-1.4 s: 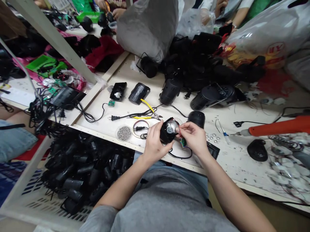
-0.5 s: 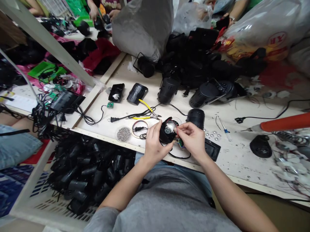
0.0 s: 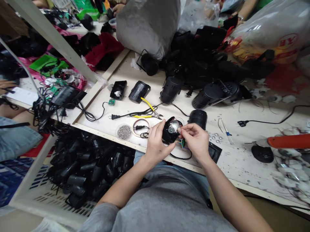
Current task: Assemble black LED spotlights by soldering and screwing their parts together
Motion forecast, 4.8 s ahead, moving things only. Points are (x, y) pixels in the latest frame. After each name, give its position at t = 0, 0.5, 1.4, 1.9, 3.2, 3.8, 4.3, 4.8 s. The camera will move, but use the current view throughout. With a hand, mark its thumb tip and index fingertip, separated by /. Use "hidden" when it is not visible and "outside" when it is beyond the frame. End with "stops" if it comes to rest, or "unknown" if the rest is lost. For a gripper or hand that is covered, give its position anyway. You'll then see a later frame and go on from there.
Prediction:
black spotlight housing with LED and circuit board: (171, 130) (171, 130) (172, 130) (172, 130) (174, 129) (174, 126) (175, 123) (174, 123)
left hand: (175, 139)/(166, 120) (176, 139)/(167, 120) (183, 140)/(168, 120) (184, 141)/(169, 121) (181, 143)/(172, 121) (176, 141)/(171, 119) (178, 136)/(176, 123) (179, 135)/(177, 123)
right hand: (178, 128)/(181, 129) (178, 128)/(181, 129) (180, 127)/(180, 127) (181, 130)/(180, 127) (185, 126)/(180, 127) (190, 127)/(183, 123) (181, 124)/(179, 125) (182, 124)/(177, 127)

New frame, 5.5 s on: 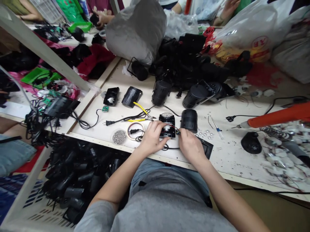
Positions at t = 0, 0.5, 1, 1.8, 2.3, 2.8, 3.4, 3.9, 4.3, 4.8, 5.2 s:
black spotlight housing with LED and circuit board: (167, 124) (168, 124) (168, 124) (168, 124) (168, 123) (168, 124) (168, 124) (168, 125) (162, 124) (163, 127) (154, 123)
bundled black power cord: (166, 147) (166, 147) (166, 147) (166, 147) (166, 147) (166, 147) (166, 147) (166, 147) (170, 145) stops
left hand: (170, 137)/(168, 124) (169, 138)/(168, 126) (168, 137)/(168, 126) (163, 134)/(161, 128) (162, 131)/(166, 132) (163, 137)/(166, 135) (166, 139)/(167, 134) (167, 140)/(169, 138) (165, 137)/(164, 136) (164, 141)/(165, 138) (157, 137)/(158, 136)
right hand: (181, 135)/(177, 132) (172, 134)/(165, 133) (171, 136)/(166, 134) (170, 136)/(166, 137) (169, 137)/(165, 138) (169, 138)/(165, 138) (172, 137)/(167, 139) (175, 136)/(169, 137) (175, 141)/(176, 131) (183, 133)/(174, 128) (175, 126)/(173, 121)

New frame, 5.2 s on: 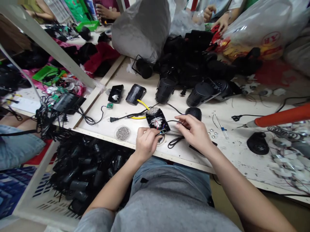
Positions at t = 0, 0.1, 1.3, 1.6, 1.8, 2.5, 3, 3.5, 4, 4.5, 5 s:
black spotlight housing with LED and circuit board: (157, 121) (154, 120) (165, 125) (170, 131) stops
bundled black power cord: (175, 140) (175, 140) (195, 143) (207, 148) (202, 172) (188, 172) (190, 174) (187, 170) (182, 171) stops
left hand: (160, 134)/(161, 133) (158, 133)/(158, 131) (167, 139)/(167, 137) (171, 145)/(171, 143) (168, 145)/(173, 140) (167, 145)/(173, 139) (167, 145)/(174, 139) (167, 145)/(173, 139) (167, 145)/(173, 138) (169, 144)/(173, 140) (169, 143)/(172, 139)
right hand: (178, 124)/(176, 118) (178, 128)/(176, 122) (205, 177)/(196, 184) (200, 171)/(187, 166) (193, 140)/(192, 129) (188, 144)/(183, 142) (185, 142)/(180, 141) (182, 139)/(182, 144) (181, 141)/(178, 144) (177, 140)/(176, 143) (177, 141)/(174, 142)

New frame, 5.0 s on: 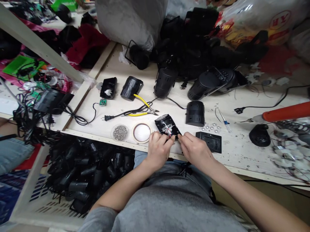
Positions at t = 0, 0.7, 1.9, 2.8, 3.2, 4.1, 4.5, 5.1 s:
black spotlight housing with LED and circuit board: (168, 127) (169, 128) (176, 127) (175, 134) (183, 141) stops
black housing cover with bracket: (132, 88) (132, 88) (132, 88) (132, 88) (132, 88) (160, 105) (173, 127) (173, 127)
left hand: (172, 141)/(175, 137) (171, 140)/(173, 137) (168, 138)/(169, 135) (167, 140)/(166, 134) (131, 102)/(121, 84) (156, 122)/(148, 100) (167, 144)/(165, 124) (171, 142)/(166, 122)
right hand: (180, 139)/(176, 139) (178, 144)/(174, 142) (194, 116)/(198, 103) (191, 124)/(193, 104) (190, 123)/(193, 104) (197, 108)/(191, 98) (183, 117)/(177, 110) (185, 114)/(178, 109)

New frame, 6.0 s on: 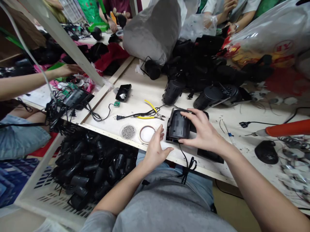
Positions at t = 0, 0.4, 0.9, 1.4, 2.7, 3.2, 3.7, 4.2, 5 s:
black spotlight housing with LED and circuit board: (170, 133) (171, 134) (168, 136) (168, 136) (171, 134) (175, 137) (174, 137) (165, 134) (169, 140)
black housing cover with bracket: (179, 125) (182, 121) (176, 130) (176, 130) (180, 129) (182, 129) (182, 131) (173, 129) (183, 135)
bundled black power cord: (188, 169) (188, 169) (188, 169) (188, 169) (188, 169) (188, 169) (181, 167) (173, 159) (168, 170)
left hand: (173, 147)/(161, 125) (174, 146)/(163, 124) (173, 144)/(164, 124) (172, 144)/(165, 124) (177, 134)/(164, 115) (181, 130)/(165, 114) (179, 130)/(175, 128) (166, 121)/(167, 121) (168, 138)/(167, 128)
right hand: (180, 138)/(181, 113) (181, 137)/(184, 112) (177, 142)/(175, 120) (176, 142)/(174, 120) (178, 144)/(173, 121) (184, 134)/(186, 116) (176, 140)/(179, 129) (184, 146)/(182, 154) (182, 151)/(183, 160)

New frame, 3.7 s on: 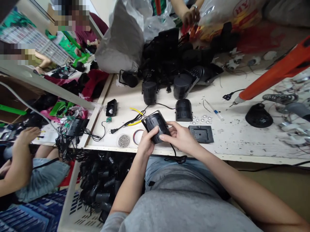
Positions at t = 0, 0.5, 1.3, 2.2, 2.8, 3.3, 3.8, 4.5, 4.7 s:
black spotlight housing with LED and circuit board: (157, 133) (149, 133) (149, 138) (158, 139) (159, 139) (162, 145) (167, 163) (173, 175) (177, 178)
black housing cover with bracket: (156, 126) (150, 127) (150, 132) (158, 134) (162, 139) (161, 147) (168, 158) (175, 171) (178, 174)
bundled black power cord: (178, 159) (168, 153) (166, 165) (174, 164) hidden hidden hidden hidden hidden
left hand: (158, 126)/(158, 125) (145, 122)/(150, 121) (146, 137)/(150, 127) (165, 151)/(161, 132) (170, 152)/(159, 131) (166, 155)/(158, 133) (161, 148)/(180, 156) (170, 158)/(180, 158) (174, 164)/(190, 176)
right hand: (159, 135)/(162, 125) (164, 139)/(166, 147) (164, 144)/(167, 152) (165, 140)/(165, 126) (166, 147)/(168, 135) (172, 171)/(166, 161) (170, 142)/(161, 145) (183, 160)/(170, 156) (182, 157)/(174, 160)

